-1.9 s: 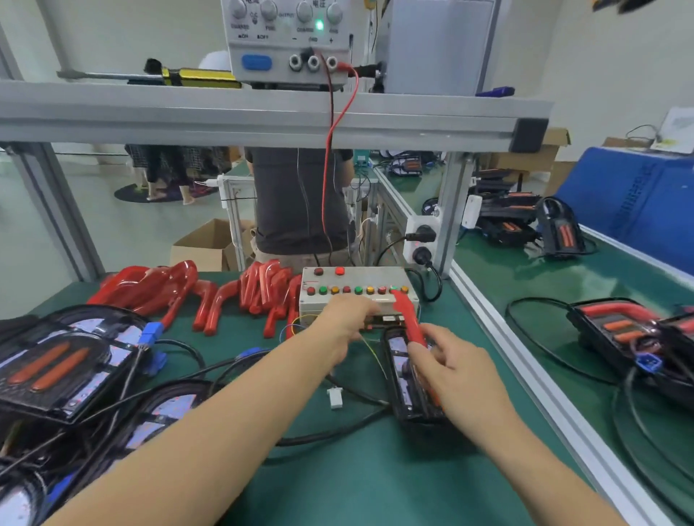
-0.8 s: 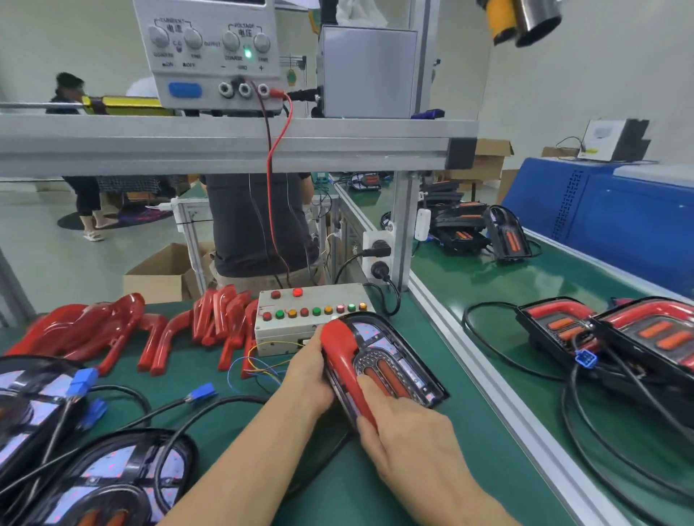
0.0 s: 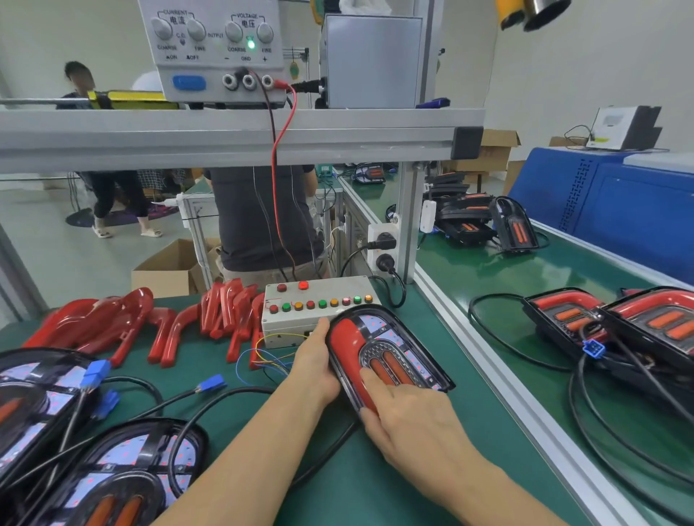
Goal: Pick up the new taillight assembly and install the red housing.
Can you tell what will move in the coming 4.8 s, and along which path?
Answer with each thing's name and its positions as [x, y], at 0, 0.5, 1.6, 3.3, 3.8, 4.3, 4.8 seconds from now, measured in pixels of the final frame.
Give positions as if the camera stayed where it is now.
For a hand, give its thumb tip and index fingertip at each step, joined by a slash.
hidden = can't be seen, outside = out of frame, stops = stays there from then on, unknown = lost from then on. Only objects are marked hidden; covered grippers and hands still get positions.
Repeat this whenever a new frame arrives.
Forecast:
black taillight assembly with cable: [388, 362] [368, 334] [373, 351] [376, 370] [377, 370] [374, 369] [387, 382]
curved red housing piece: [349, 358] [342, 342] [343, 357] [347, 369] [347, 367] [345, 365] [364, 388]
curved red housing piece: [134, 323] [134, 323] [134, 323] [133, 307] [164, 298] [212, 284] [368, 293]
left hand: [336, 314]/[363, 326] [330, 297]/[326, 294] [341, 313]/[342, 308] [171, 326]/[146, 329] unknown
right hand: [362, 418]/[368, 380] [397, 366]/[410, 362] [357, 407]/[358, 384] [401, 355]/[383, 369] [399, 354]/[381, 367] [400, 354]/[387, 376] [375, 339]/[365, 326]

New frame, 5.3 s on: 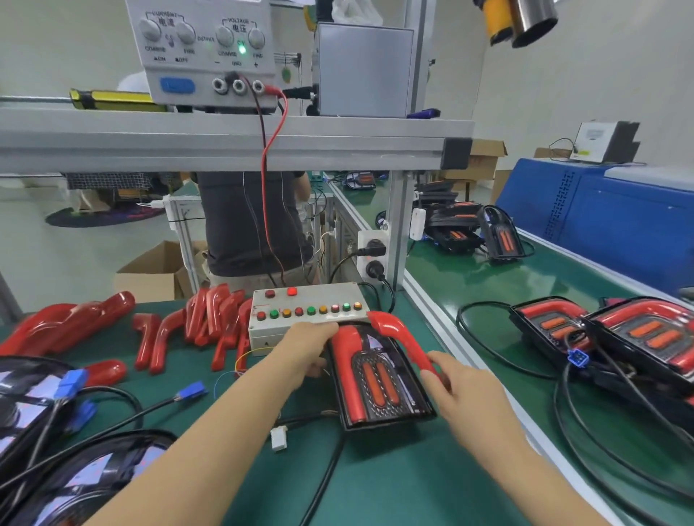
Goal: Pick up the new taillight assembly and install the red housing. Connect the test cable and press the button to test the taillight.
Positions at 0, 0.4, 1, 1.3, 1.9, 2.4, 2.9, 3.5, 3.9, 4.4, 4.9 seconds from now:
black taillight assembly with cable: [378, 376] [377, 376] [368, 388] [370, 391] [371, 395] [396, 374] [505, 307] [452, 336] [414, 377] [432, 372] [431, 372]
curved red housing piece: [347, 371] [348, 372] [334, 388] [337, 390] [337, 394] [368, 354] [482, 283] [429, 317] [385, 364] [403, 350] [405, 348]
curved red housing piece: [404, 338] [402, 359] [394, 361] [396, 364] [396, 367] [425, 366] [519, 312] [481, 338] [447, 370] [464, 373] [461, 372]
white test connector with colored wires: [279, 438] [279, 438] [279, 438] [279, 438] [279, 438] [279, 438] [279, 438] [320, 388] [313, 324] [299, 302] [348, 401]
left hand: [336, 325]/[331, 334] [339, 342]/[339, 334] [361, 328]/[347, 330] [359, 329]/[350, 333] [363, 323]/[358, 327] [387, 303]/[405, 319] [266, 342]/[277, 343] [320, 386]/[309, 385] [304, 333]/[309, 333] [284, 305]/[293, 300] [330, 394]/[372, 385]
right hand: [422, 366]/[416, 365] [413, 384]/[412, 382] [396, 392]/[403, 357] [395, 386]/[383, 378] [398, 391]/[387, 380] [429, 362]/[373, 357] [557, 284]/[492, 275] [500, 304]/[453, 303] [438, 344]/[418, 355] [455, 347]/[435, 362] [458, 346]/[436, 368]

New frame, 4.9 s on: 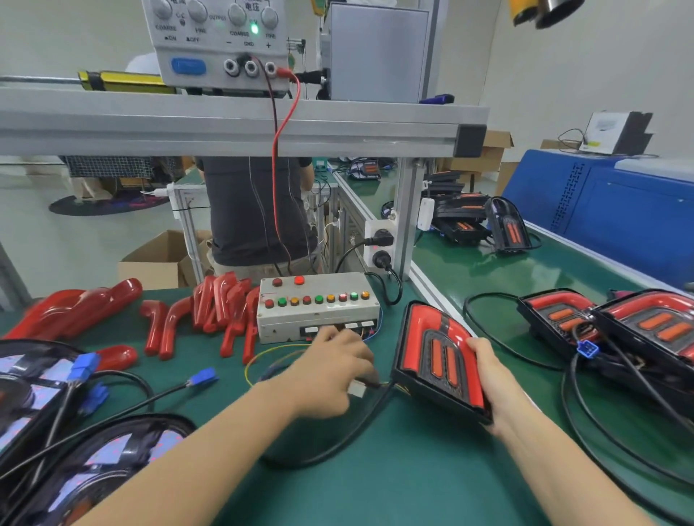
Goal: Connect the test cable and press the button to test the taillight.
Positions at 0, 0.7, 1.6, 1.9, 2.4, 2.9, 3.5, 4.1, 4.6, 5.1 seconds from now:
curved red housing piece: [415, 336] [418, 336] [417, 341] [401, 354] [411, 373] [411, 373] [411, 373] [411, 373] [411, 373] [398, 353]
curved red housing piece: [470, 361] [471, 363] [474, 359] [461, 365] [460, 360] [458, 353] stops
white test connector with colored wires: [357, 388] [362, 374] [355, 342] [341, 330] [352, 353] [328, 321] [329, 331] [329, 332] [334, 345] [329, 355]
left hand: [339, 381]/[380, 373] [353, 367]/[353, 365] [365, 355]/[371, 343] [352, 336]/[367, 319] [372, 368]/[379, 342] [318, 332]/[330, 318] [317, 336]/[323, 321] [319, 339]/[326, 324] [330, 348]/[337, 340] [326, 348]/[330, 343]
right hand: [467, 336]/[444, 358] [464, 336]/[437, 355] [465, 335]/[440, 351] [447, 334]/[444, 351] [426, 291]/[412, 282] [359, 325]/[343, 304] [351, 333]/[335, 330] [349, 338]/[340, 315] [341, 348]/[340, 328] [435, 362]/[446, 384]

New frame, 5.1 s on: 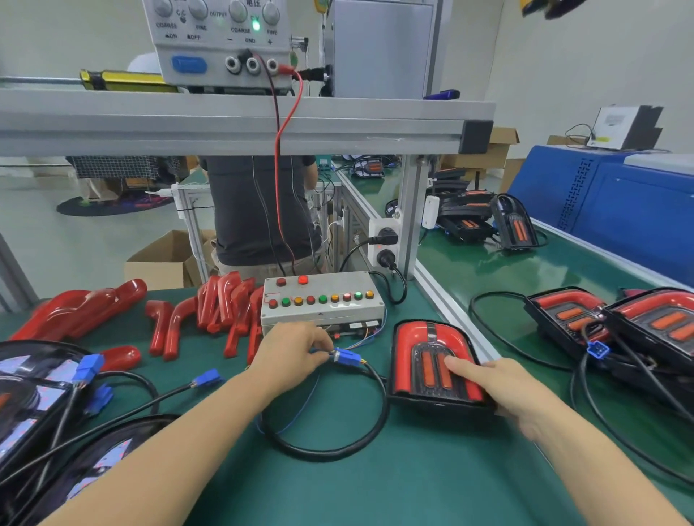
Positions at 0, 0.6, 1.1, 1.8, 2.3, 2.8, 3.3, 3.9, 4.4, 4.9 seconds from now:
black taillight assembly with cable: [436, 365] [412, 351] [404, 353] [405, 355] [407, 353] [411, 354] [419, 352] stops
curved red housing piece: [403, 354] [382, 343] [374, 347] [376, 347] [378, 345] [381, 346] [393, 344] stops
curved red housing piece: [464, 352] [441, 342] [434, 343] [439, 345] [439, 343] [442, 343] [453, 344] stops
left hand: [331, 348]/[335, 343] [273, 315]/[289, 291] [269, 330]/[270, 290] [266, 323]/[274, 292] [352, 305]/[356, 278] [362, 323]/[348, 285] [371, 324]/[353, 284] [343, 331]/[354, 287] [336, 332]/[353, 288] [346, 316]/[358, 286]
right hand: [441, 362]/[452, 384] [452, 331]/[418, 341] [445, 333]/[409, 347] [445, 334]/[410, 347] [448, 339]/[412, 349] [450, 336]/[413, 343] [459, 335]/[421, 347] [456, 335]/[422, 340] stops

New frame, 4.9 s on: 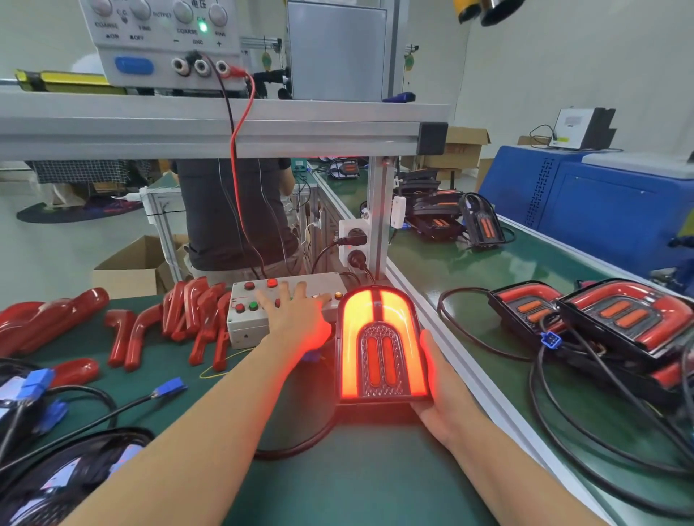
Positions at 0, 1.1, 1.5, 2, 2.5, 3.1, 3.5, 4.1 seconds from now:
black taillight assembly with cable: [380, 348] [386, 358] [383, 357] [404, 360] [396, 358] [396, 360] [421, 337] [519, 262]
curved red housing piece: [349, 342] [357, 349] [355, 349] [364, 347] [373, 345] [366, 351] [391, 324] [481, 236]
curved red housing piece: [410, 339] [413, 348] [400, 329] [420, 352] [422, 348] [425, 342] [456, 321] [561, 254]
white test connector with colored wires: [297, 351] [297, 351] [296, 354] [293, 335] [289, 371] stops
left hand: [315, 318]/[328, 287] [284, 310]/[290, 314] [301, 355]/[307, 344] [304, 335]/[313, 322] [295, 348]/[299, 309] [291, 409]/[273, 391] [303, 443]/[317, 428] [269, 395]/[287, 371]
right hand: [422, 332]/[389, 337] [415, 341]/[397, 355] [412, 327]/[410, 334] [297, 334]/[309, 331] [390, 316]/[407, 341] [389, 351]/[402, 366] [427, 330]/[423, 335] [529, 253]/[518, 265]

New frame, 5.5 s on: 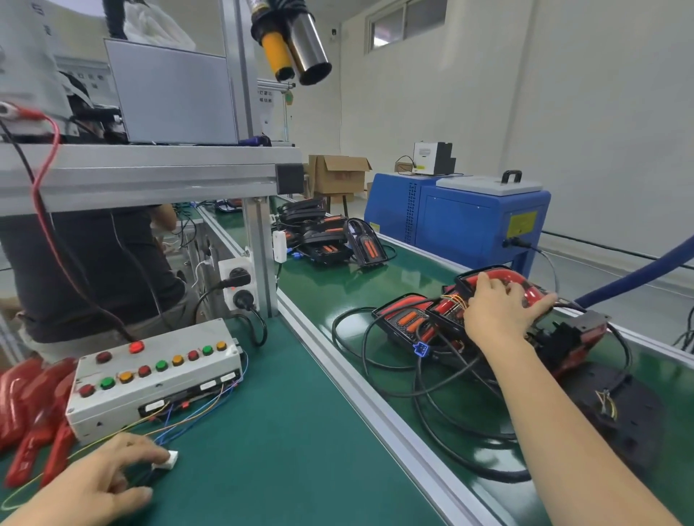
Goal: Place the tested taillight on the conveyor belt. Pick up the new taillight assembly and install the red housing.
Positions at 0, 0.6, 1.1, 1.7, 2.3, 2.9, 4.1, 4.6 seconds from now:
black taillight assembly with cable: [493, 298] [450, 310] hidden hidden hidden hidden hidden hidden
white test connector with colored wires: [165, 460] [110, 487] outside stops
black taillight assembly with cable: outside outside outside outside outside outside [130, 399] [222, 422]
left hand: [146, 507]/[164, 473] [157, 479]/[183, 446] outside outside outside outside outside outside
right hand: [475, 304]/[485, 272] [254, 432]/[233, 389] [195, 488]/[174, 452] [185, 474]/[167, 441] [188, 472]/[170, 441] outside [181, 389]/[138, 410] [262, 398]/[254, 428]

